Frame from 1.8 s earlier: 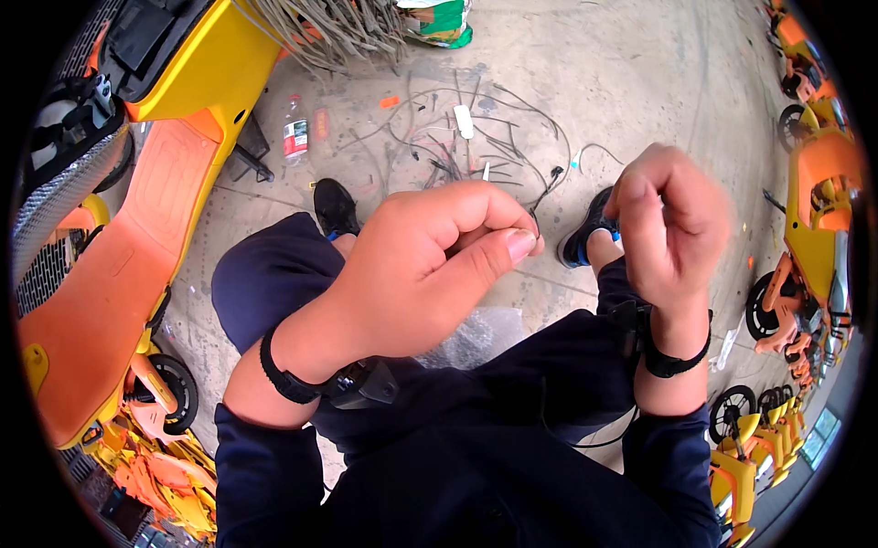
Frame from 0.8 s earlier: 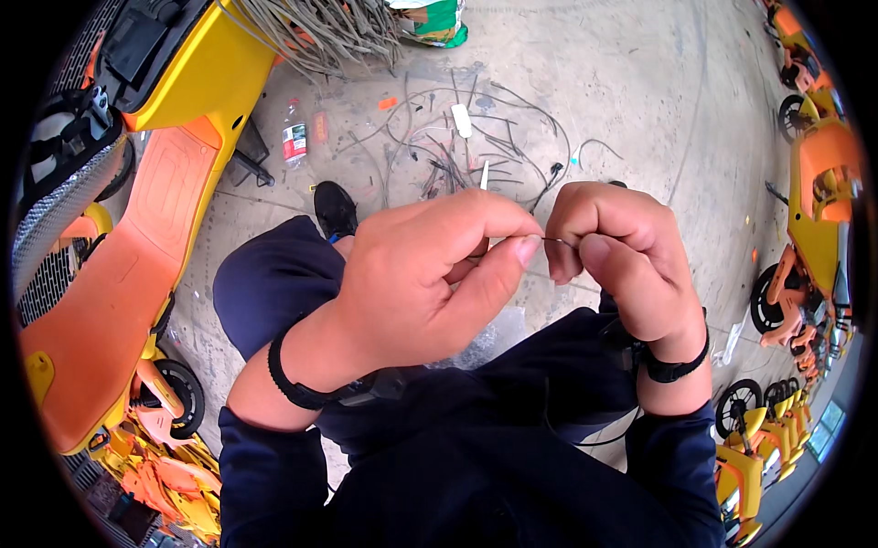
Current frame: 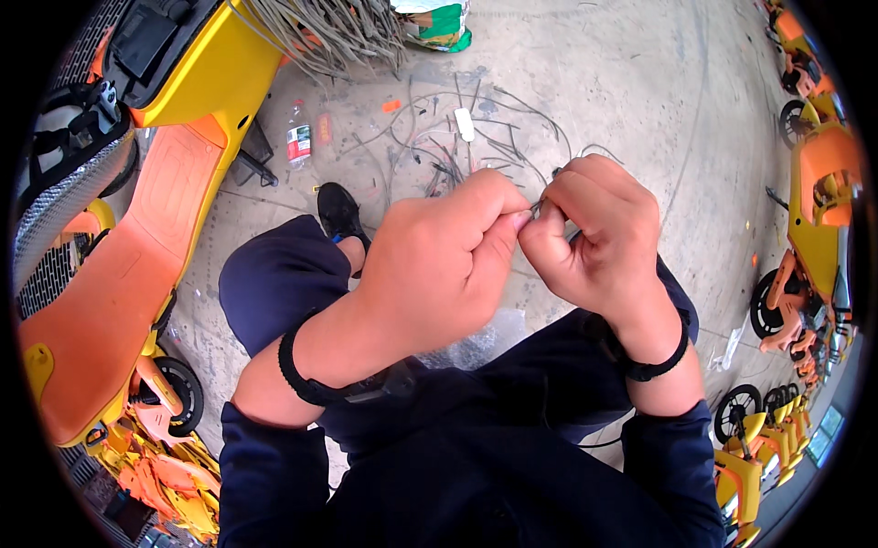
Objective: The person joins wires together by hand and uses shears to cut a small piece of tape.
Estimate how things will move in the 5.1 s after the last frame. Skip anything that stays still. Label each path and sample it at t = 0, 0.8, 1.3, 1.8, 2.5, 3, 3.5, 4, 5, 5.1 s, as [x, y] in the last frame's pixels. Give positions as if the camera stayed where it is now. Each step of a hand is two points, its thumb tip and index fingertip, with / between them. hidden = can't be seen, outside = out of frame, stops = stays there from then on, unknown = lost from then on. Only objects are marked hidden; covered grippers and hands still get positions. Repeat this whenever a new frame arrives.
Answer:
thin wire with orange connector: [530, 212] [503, 239] [534, 228] [487, 234] [492, 258] [492, 255] [536, 234] [528, 227] [485, 260] [483, 261]
short black wire with white tip: hidden hidden hidden [551, 238] [540, 216] hidden hidden hidden hidden hidden
left hand: [505, 220]/[512, 216] [502, 229]/[504, 220] [522, 235]/[524, 221] [527, 245]/[532, 224] [492, 230]/[514, 215] [511, 223]/[517, 203] [520, 234]/[533, 221] [518, 236]/[519, 205] [512, 238]/[522, 221] [511, 239]/[523, 220]
right hand: [548, 208]/[565, 218] [611, 175]/[599, 154] [557, 243]/[546, 264] [550, 254]/[533, 268] [545, 247]/[539, 252] [616, 215]/[584, 212] [553, 366]/[555, 324] [539, 252]/[529, 278] [542, 264]/[534, 253] [541, 268]/[532, 256]

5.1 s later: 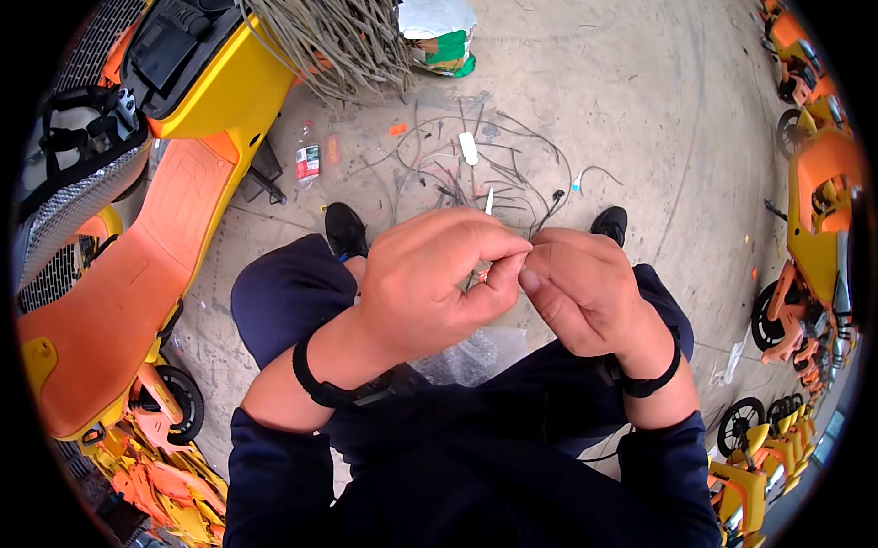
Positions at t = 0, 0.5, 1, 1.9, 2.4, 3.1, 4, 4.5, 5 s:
thin wire with orange connector: [484, 275] [527, 254] [502, 277] hidden hidden [506, 279] [506, 285] [498, 286] [492, 286]
short black wire with white tip: hidden [543, 258] [536, 269] [546, 294] [542, 302] [536, 259] [544, 274] [536, 269] hidden
left hand: [510, 256]/[520, 238] [510, 261]/[523, 242] [508, 259]/[527, 242] [481, 272]/[532, 253] [485, 277]/[535, 260] [499, 263]/[525, 243] [497, 266]/[535, 238] [502, 267]/[526, 245] [499, 261]/[517, 247]
right hand: [538, 283]/[529, 272] [549, 274]/[537, 284] [537, 296]/[531, 346] [560, 279]/[525, 332] [558, 308]/[546, 334] [549, 272]/[534, 287] [537, 295]/[523, 294] [535, 280]/[529, 254] [531, 285]/[528, 268]

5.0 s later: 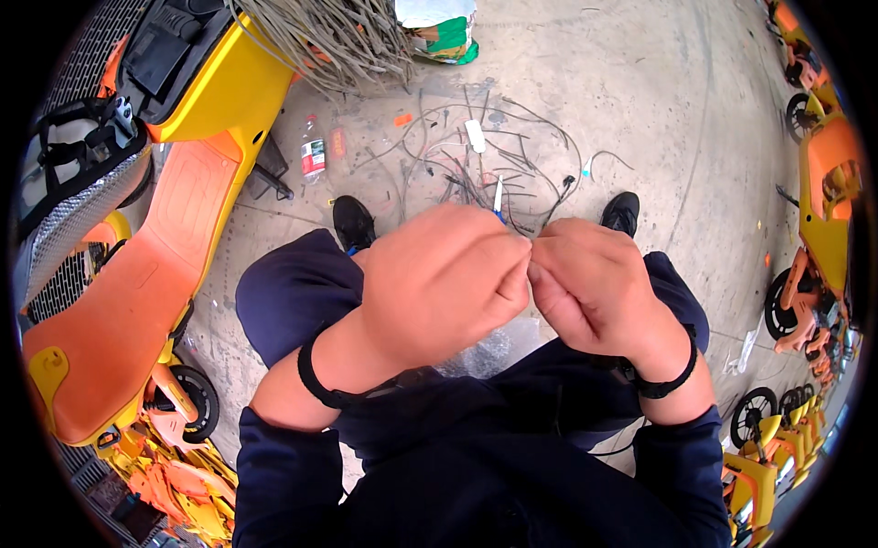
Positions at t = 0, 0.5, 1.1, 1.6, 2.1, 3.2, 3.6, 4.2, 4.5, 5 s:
thin wire with orange connector: [496, 280] [490, 281] [492, 274] [487, 273] hidden [518, 268] hidden hidden hidden [526, 245]
short black wire with white tip: hidden hidden hidden hidden hidden [546, 263] [542, 282] [549, 264] [553, 278] [558, 264]
left hand: [504, 253]/[522, 238] [515, 249]/[533, 223] [516, 250]/[528, 231] [519, 252]/[523, 239] [511, 251]/[518, 237] [522, 264]/[523, 243] [517, 265]/[525, 249] [506, 252]/[522, 234] [504, 254]/[515, 236] [515, 251]/[517, 233]
right hand: [539, 277]/[535, 260] [544, 271]/[542, 255] [548, 273]/[546, 264] [542, 280]/[535, 271] [538, 277]/[527, 262] [555, 280]/[542, 306] [549, 304]/[525, 349] [540, 260]/[553, 263] [532, 265]/[549, 265] [541, 261]/[555, 263]

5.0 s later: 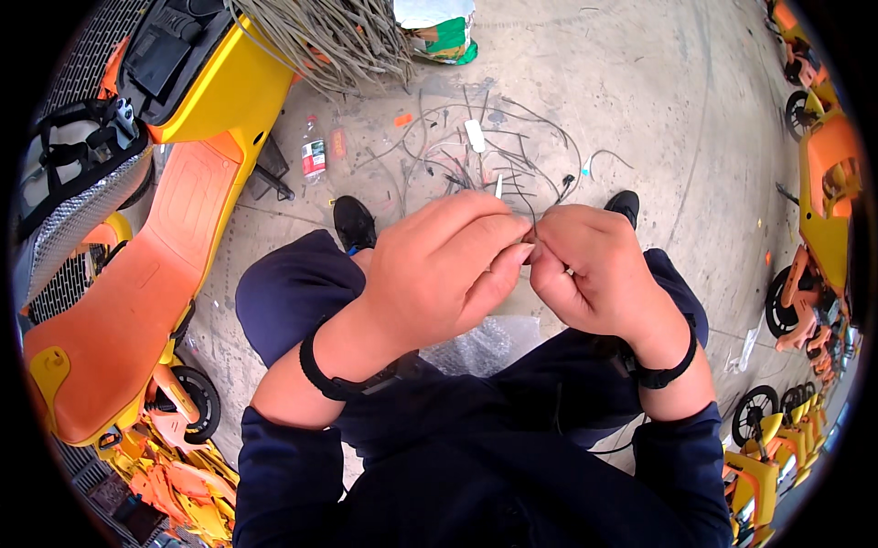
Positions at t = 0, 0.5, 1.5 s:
thin wire with orange connector: [525, 242] [525, 252] [525, 272]
short black wire with white tip: [557, 262] [556, 273] [538, 274]
left hand: [514, 249]/[516, 231] [505, 262]/[515, 244] [513, 276]/[516, 263]
right hand: [541, 258]/[555, 261] [534, 278]/[546, 283] [536, 291]/[549, 302]

